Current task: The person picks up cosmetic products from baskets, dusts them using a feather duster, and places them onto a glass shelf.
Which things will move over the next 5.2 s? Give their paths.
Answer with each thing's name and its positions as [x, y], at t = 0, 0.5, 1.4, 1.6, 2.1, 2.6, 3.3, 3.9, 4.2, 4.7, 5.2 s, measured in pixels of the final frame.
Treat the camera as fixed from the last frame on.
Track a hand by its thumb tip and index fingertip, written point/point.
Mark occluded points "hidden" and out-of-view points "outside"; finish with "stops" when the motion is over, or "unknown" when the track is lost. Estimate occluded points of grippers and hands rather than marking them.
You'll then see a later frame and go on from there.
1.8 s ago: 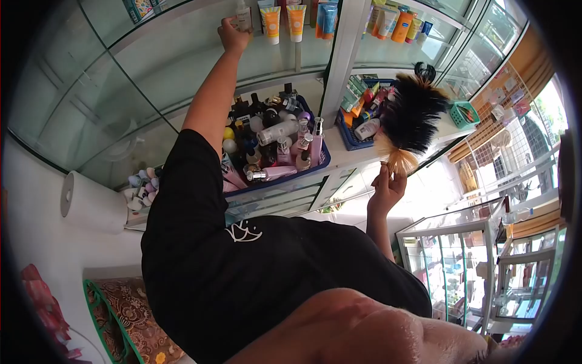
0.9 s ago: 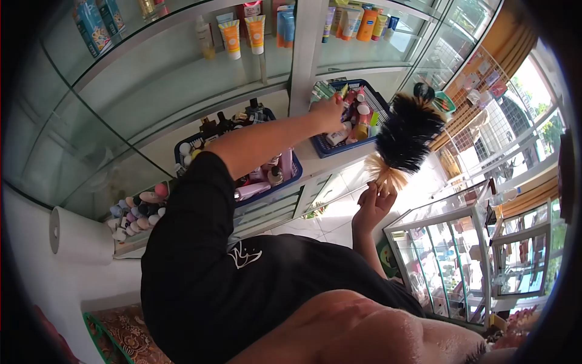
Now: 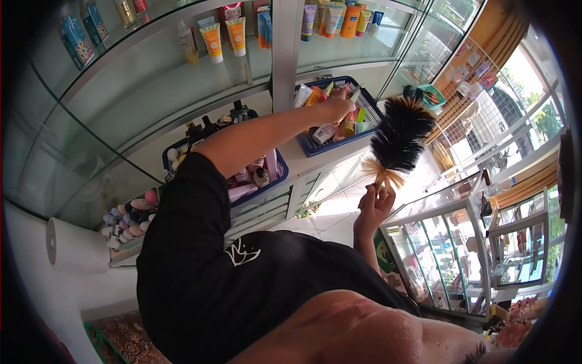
black feather duster: [399, 139] [337, 91] [259, 104] [205, 142] [221, 117] [168, 215] [179, 173] [262, 112] [195, 155] [214, 136] [180, 214]
green and orange sunscreen pack: [350, 98] [254, 97] [197, 146] [197, 146] [197, 145] [202, 143] [208, 137] [205, 146] [210, 122] [194, 150] [201, 144]
left hand: [353, 106]/[344, 95] [233, 89]/[266, 87] [174, 152]/[195, 132] [178, 149]/[196, 129] [175, 153]/[195, 133] [177, 151]/[202, 130] [197, 155]/[212, 137] [180, 155]/[203, 135] [181, 153]/[206, 134] [184, 152]/[199, 134] [176, 153]/[201, 130]
right hand: [372, 188]/[381, 184] [326, 167]/[335, 143] [272, 178]/[277, 149] [249, 199]/[245, 174] [251, 192]/[250, 169] [229, 232]/[214, 214] [236, 222]/[226, 199] [263, 188]/[271, 165] [243, 218]/[238, 196] [251, 203]/[250, 174] [242, 237]/[231, 221]

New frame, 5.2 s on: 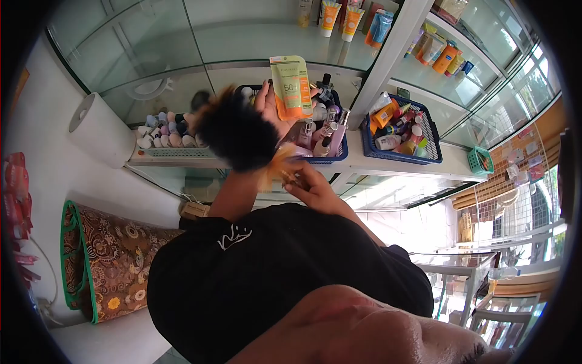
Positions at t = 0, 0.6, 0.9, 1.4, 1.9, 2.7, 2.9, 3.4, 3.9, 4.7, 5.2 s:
black feather duster: [240, 136] [362, 94] [264, 120] [355, 94] [255, 138] [247, 147] [343, 106] [265, 152] [320, 119] [276, 130] [353, 99]
green and orange sunscreen pack: [291, 88] [292, 88] [292, 84] [291, 89] [297, 90] [303, 102] [303, 104] [301, 107] hidden hidden [296, 105]
left hand: [268, 82]/[299, 75] [276, 83]/[297, 76] [275, 84]/[298, 78] [279, 88]/[289, 79] [283, 92]/[291, 78] [290, 102]/[302, 91] [293, 102]/[301, 88] [292, 105]/[304, 95] [291, 105]/[301, 97] [285, 108]/[298, 103] [279, 106]/[298, 100]
right hand: [287, 186]/[285, 167] [339, 152]/[351, 142] [297, 177]/[299, 160] [333, 154]/[345, 142] [298, 188]/[298, 173] [291, 197]/[292, 181] [328, 171]/[341, 158] [304, 198]/[307, 184] [320, 184]/[330, 174] [310, 187]/[312, 171] [339, 158]/[348, 148]

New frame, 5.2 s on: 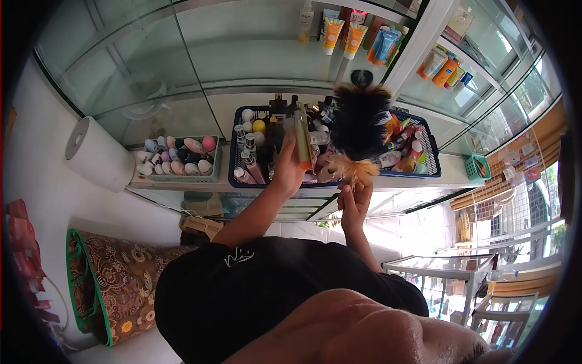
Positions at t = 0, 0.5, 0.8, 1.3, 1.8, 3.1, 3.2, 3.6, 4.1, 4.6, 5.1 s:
black feather duster: [359, 127] [316, 131] [313, 130] [330, 127] [242, 198] [338, 134] [290, 155] [324, 132] [251, 207] [329, 136] [364, 127]
green and orange sunscreen pack: [302, 136] [290, 149] [283, 141] [293, 137] [302, 136] [300, 142] [300, 144] [296, 152] [296, 140] [299, 150] [283, 137]
left hand: [285, 138]/[304, 131] [283, 138]/[304, 128] [284, 142]/[303, 131] [287, 142]/[303, 133] [294, 136]/[312, 129] [290, 137]/[306, 131] [292, 139]/[309, 131] [289, 135]/[304, 129] [289, 135]/[305, 130] [296, 137]/[307, 130] [272, 137]/[263, 134]
right hand: [345, 188]/[354, 177] [328, 192]/[334, 181] [321, 192]/[328, 179] [336, 189]/[341, 177] [299, 227]/[297, 212] [341, 199]/[346, 186] [325, 214]/[326, 202] [338, 199]/[344, 182] [313, 233]/[309, 221] [341, 201]/[343, 186] [356, 192]/[360, 178]

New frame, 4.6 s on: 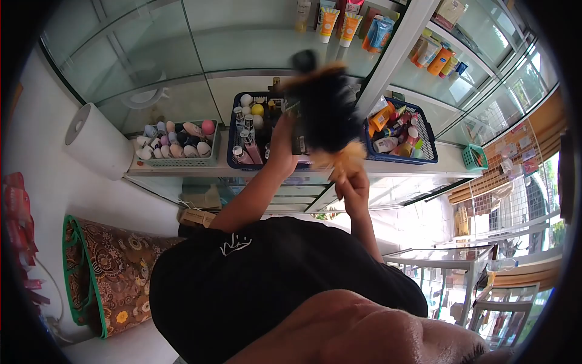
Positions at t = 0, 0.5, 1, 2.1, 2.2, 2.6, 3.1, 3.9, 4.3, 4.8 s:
black feather duster: [326, 114] [359, 104] [247, 194] [357, 107] [337, 109] [289, 137] [285, 144] [248, 207] [349, 104] [276, 136]
green and orange sunscreen pack: [297, 126] [282, 109] [284, 111] [283, 116] [282, 115] hidden hidden [263, 106] [270, 115] [267, 113]
left hand: [294, 113]/[305, 107] [271, 110]/[263, 105] [274, 114]/[268, 105] [267, 118]/[267, 114] [269, 118]/[268, 114] [266, 122]/[261, 117] [263, 120]/[261, 115] [263, 107]/[264, 95] [259, 106]/[272, 107] [257, 103]/[273, 105]
right hand: [339, 178]/[341, 162] [354, 168]/[357, 154] [309, 214]/[305, 201] [348, 173]/[356, 155] [340, 179]/[345, 161] [327, 191]/[322, 181] [326, 193]/[322, 185] [310, 219]/[305, 206] [341, 172]/[349, 157] [315, 195]/[316, 177]

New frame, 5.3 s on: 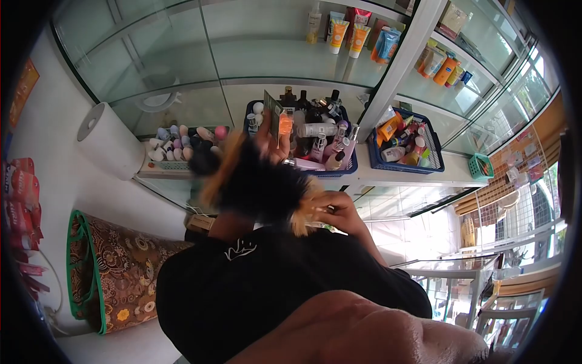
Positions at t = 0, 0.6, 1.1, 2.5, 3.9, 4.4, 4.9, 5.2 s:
black feather duster: [259, 187] [393, 118] [408, 123] [419, 135] [455, 188] [459, 192] [452, 186] [446, 175]
green and orange sunscreen pack: [276, 118] [270, 99] [303, 32] [314, 27] stops
orange Vaseline lotion tube: [391, 126] [391, 126] [391, 126] [391, 126] [391, 126] [396, 119] [396, 136] [419, 149]
left hand: [262, 109]/[281, 112] [260, 87]/[278, 90] [301, 15]/[303, 20] [321, 32]/[301, 23] [391, 136]/[398, 119] [395, 135]/[398, 119] [408, 152]/[409, 122] [424, 153]/[418, 142]
right hand: [314, 215]/[312, 203] [382, 176]/[385, 166] [393, 179]/[398, 169] [401, 183]/[404, 178] [427, 229]/[435, 223] [432, 229]/[439, 222] [428, 224]/[435, 218] [424, 216]/[431, 207]

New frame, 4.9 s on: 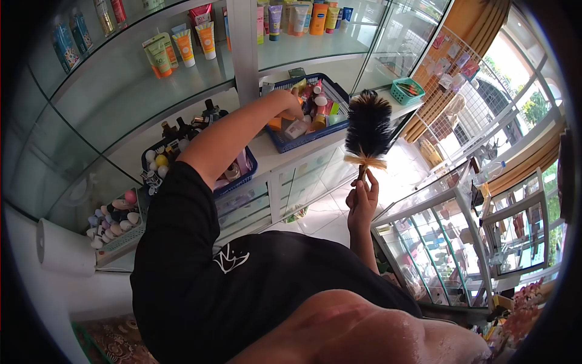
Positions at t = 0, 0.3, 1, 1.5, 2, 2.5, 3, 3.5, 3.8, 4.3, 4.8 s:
black feather duster: [368, 129] [353, 123] [210, 124] [209, 111] [143, 211] [151, 155] [209, 98] [142, 209] [211, 93] [150, 182] [149, 222]
orange Vaseline lotion tube: [285, 111] [301, 114] [227, 129] [169, 146] [159, 151] [153, 152] [146, 152] [152, 146] [151, 148] [162, 142] [169, 145]
left hand: [304, 120]/[293, 89] [305, 116]/[301, 107] [190, 153]/[198, 130] [159, 163]/[166, 140] [153, 163]/[156, 143] [142, 173]/[150, 152] [137, 166]/[144, 143] [146, 157]/[153, 135] [142, 160]/[149, 138] [157, 156]/[164, 138] [159, 155]/[167, 135]
right hand: [361, 182]/[366, 171] [350, 177]/[354, 164] [247, 189]/[248, 170] [236, 183]/[241, 162] [208, 225]/[196, 213] [204, 209]/[196, 192] [225, 167]/[230, 147] [205, 221]/[192, 207] [229, 161]/[233, 143] [214, 210]/[205, 193] [218, 228]/[205, 215]

